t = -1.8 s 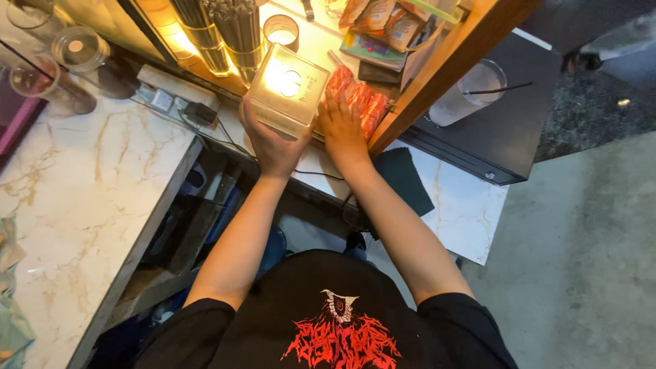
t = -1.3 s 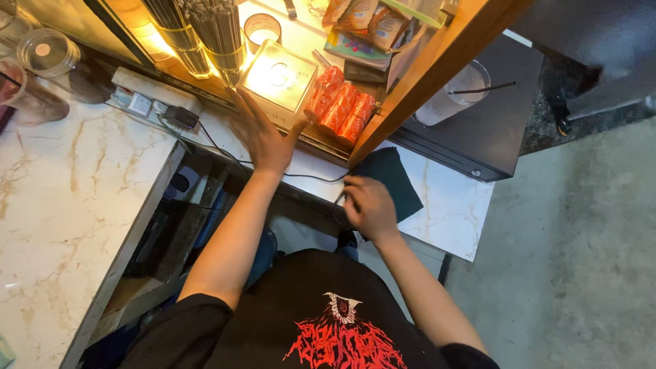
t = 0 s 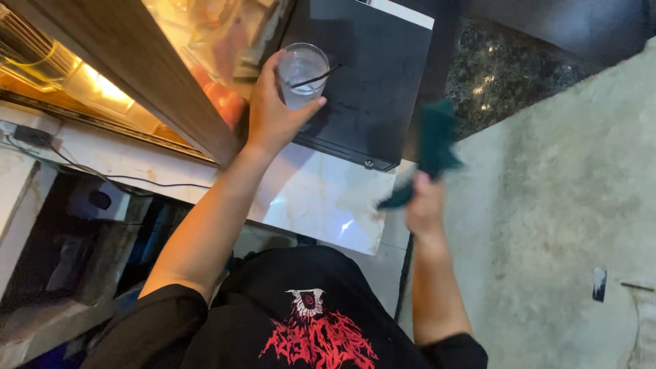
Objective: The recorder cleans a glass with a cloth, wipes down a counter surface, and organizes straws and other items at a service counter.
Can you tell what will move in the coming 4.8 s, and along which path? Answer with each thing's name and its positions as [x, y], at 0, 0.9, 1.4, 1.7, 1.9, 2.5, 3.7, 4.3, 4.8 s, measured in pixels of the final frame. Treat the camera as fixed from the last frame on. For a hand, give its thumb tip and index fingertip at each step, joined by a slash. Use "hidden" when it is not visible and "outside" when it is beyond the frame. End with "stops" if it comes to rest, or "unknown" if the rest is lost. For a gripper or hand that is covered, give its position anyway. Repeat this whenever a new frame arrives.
clear plastic cup with black straw: [302, 77] [266, 87] [238, 140] [234, 170] [226, 177] [226, 202] [232, 216] [243, 209] [208, 230]
dark green cloth: [434, 149] [345, 30] [303, 92] [315, 212] [353, 154] [316, 119] [346, 9] [397, 20] [316, 174]
left hand: [321, 99]/[281, 51] [299, 113]/[253, 65] [277, 158]/[231, 113] [269, 183]/[221, 139] [263, 193]/[218, 150] [263, 211]/[212, 174] [269, 228]/[225, 187] [274, 224]/[236, 179] [240, 248]/[206, 199]
right hand: [419, 174]/[422, 150] [311, 37]/outside [284, 117]/[266, 84] [327, 203]/[309, 194] [376, 145]/[381, 126] [312, 130]/[292, 105] outside [392, 37]/[401, 17] [297, 193]/[296, 162]

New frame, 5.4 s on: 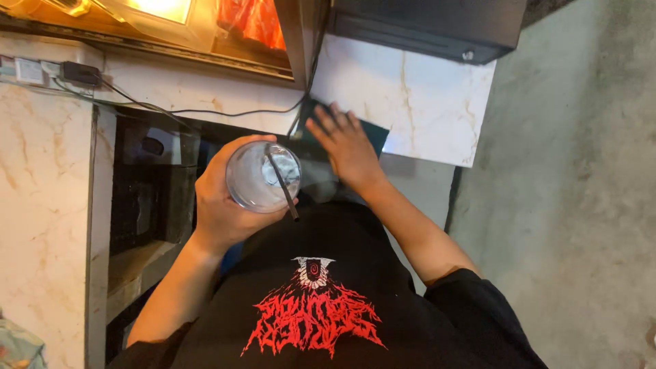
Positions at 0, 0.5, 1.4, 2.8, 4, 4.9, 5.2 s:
clear plastic cup with black straw: [263, 176] [281, 208] [235, 226] [251, 229] [356, 131] [395, 59] [385, 49]
dark green cloth: [341, 133] [289, 167] [384, 172] [499, 90] [470, 67] outside outside
left hand: [292, 199]/[260, 139] [302, 225]/[280, 170] [262, 244]/[242, 179] [272, 242]/[251, 187] [351, 171]/[331, 107] [394, 105]/[357, 58] [386, 87]/[350, 47]
right hand: [335, 146]/[317, 119] [321, 159]/[287, 163] [419, 154]/[393, 148] [481, 112]/[485, 104] [471, 100]/[477, 74] outside outside

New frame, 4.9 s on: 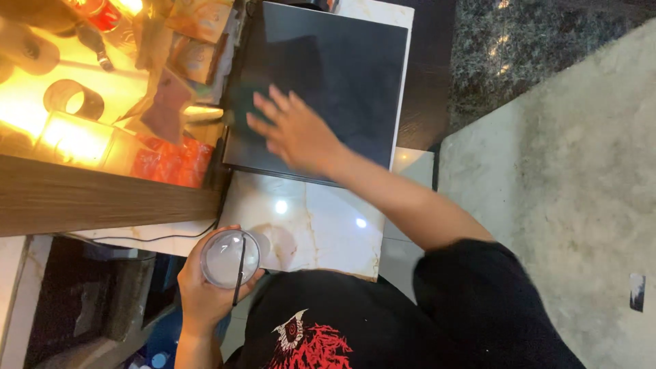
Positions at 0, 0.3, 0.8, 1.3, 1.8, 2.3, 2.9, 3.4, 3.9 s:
clear plastic cup with black straw: [232, 257] [235, 237] [242, 213] [240, 207] [242, 203] [236, 202] [243, 193] stops
dark green cloth: [261, 111] [353, 80] [263, 95] [241, 151] [277, 23] [266, 139] [391, 51] [319, 200] [250, 318]
left hand: [261, 269]/[225, 230] [263, 245]/[227, 213] [265, 224]/[230, 196] [264, 216]/[227, 190] [265, 212]/[222, 191] [263, 230]/[213, 207] [231, 270]/[194, 251] [256, 281]/[255, 268] [249, 309]/[255, 299]
right hand: [268, 150]/[250, 118] [350, 117]/[346, 84] [257, 128]/[247, 89] [263, 173]/[238, 163] [278, 56]/[262, 38] [293, 169]/[266, 148] [373, 86]/[385, 55] [342, 232]/[320, 210] [301, 329]/[263, 341]

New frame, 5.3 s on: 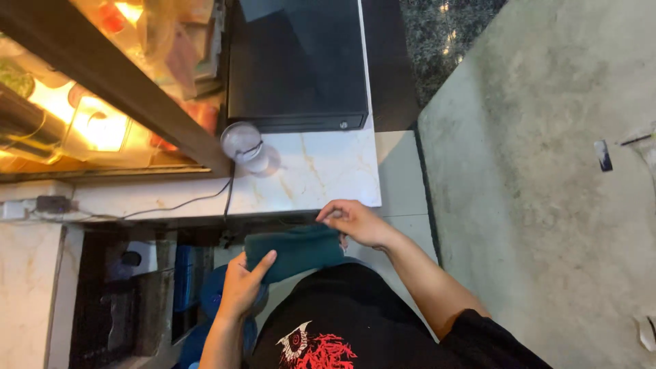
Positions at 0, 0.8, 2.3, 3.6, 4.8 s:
dark green cloth: [294, 252] [334, 168] [341, 42] [306, 36] [340, 95]
left hand: [274, 255]/[277, 251] [323, 196]/[331, 181] [299, 210]/[299, 197] [270, 275]/[267, 259] [238, 269]/[245, 251]
right hand: [327, 225]/[321, 224] [352, 188]/[346, 170] [332, 22]/outside [296, 19]/outside [338, 78]/[356, 46]

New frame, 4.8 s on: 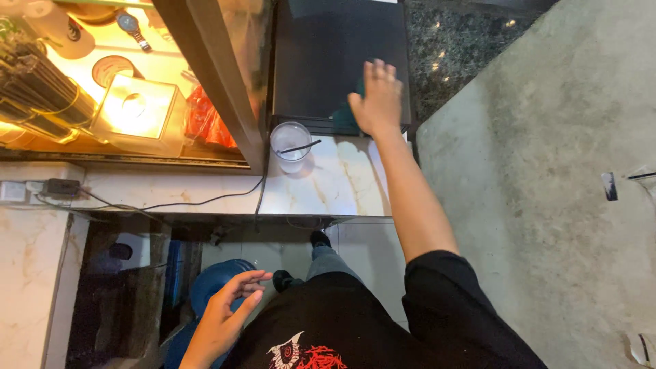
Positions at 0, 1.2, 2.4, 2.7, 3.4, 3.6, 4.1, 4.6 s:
clear plastic cup with black straw: [291, 147] [291, 147] [291, 147] [291, 147] [285, 177] [285, 175] [293, 115] [297, 80]
dark green cloth: [357, 111] [341, 195] [406, 185] [406, 173] [403, 178] stops
left hand: [259, 296]/[264, 275] [307, 289]/[315, 271] [294, 194]/[255, 178] [303, 181]/[255, 182] [301, 172]/[262, 188] [303, 172]/[262, 187] [316, 124]/[261, 121] [318, 86]/[266, 79]
right hand: [356, 94]/[377, 63] [326, 203]/[343, 167] [416, 187]/[404, 167] [419, 171]/[400, 157] [414, 173]/[390, 165] stops

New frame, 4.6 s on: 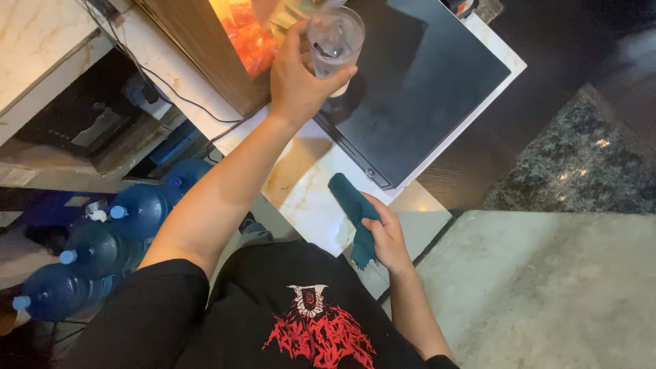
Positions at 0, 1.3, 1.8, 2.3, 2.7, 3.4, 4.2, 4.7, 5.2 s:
clear plastic cup with black straw: [334, 46] [377, 54] stops
dark green cloth: [356, 217] [323, 214] [337, 226] [334, 183] [311, 126] [195, 148] [294, 113] [234, 99] [236, 138]
thin black cable: [184, 98] [184, 98] [184, 98] [197, 81] [188, 75] [197, 77] [190, 67] [172, 49] [163, 49]
left hand: [353, 70]/[312, 21] [241, 192]/[239, 150] [232, 114]/[230, 88] [225, 96]/[220, 88] [220, 90]/[217, 81] [223, 85]/[217, 76] [203, 63]/[206, 59] [199, 53]/[210, 51] [205, 57]/[210, 56]
right hand: [367, 222]/[359, 197] [340, 215]/[321, 191] [347, 241]/[356, 212] [315, 192]/[349, 170] [298, 134]/[325, 102] [209, 172]/[197, 143] [288, 122]/[296, 85] [227, 117]/[232, 83] [243, 160]/[230, 146]

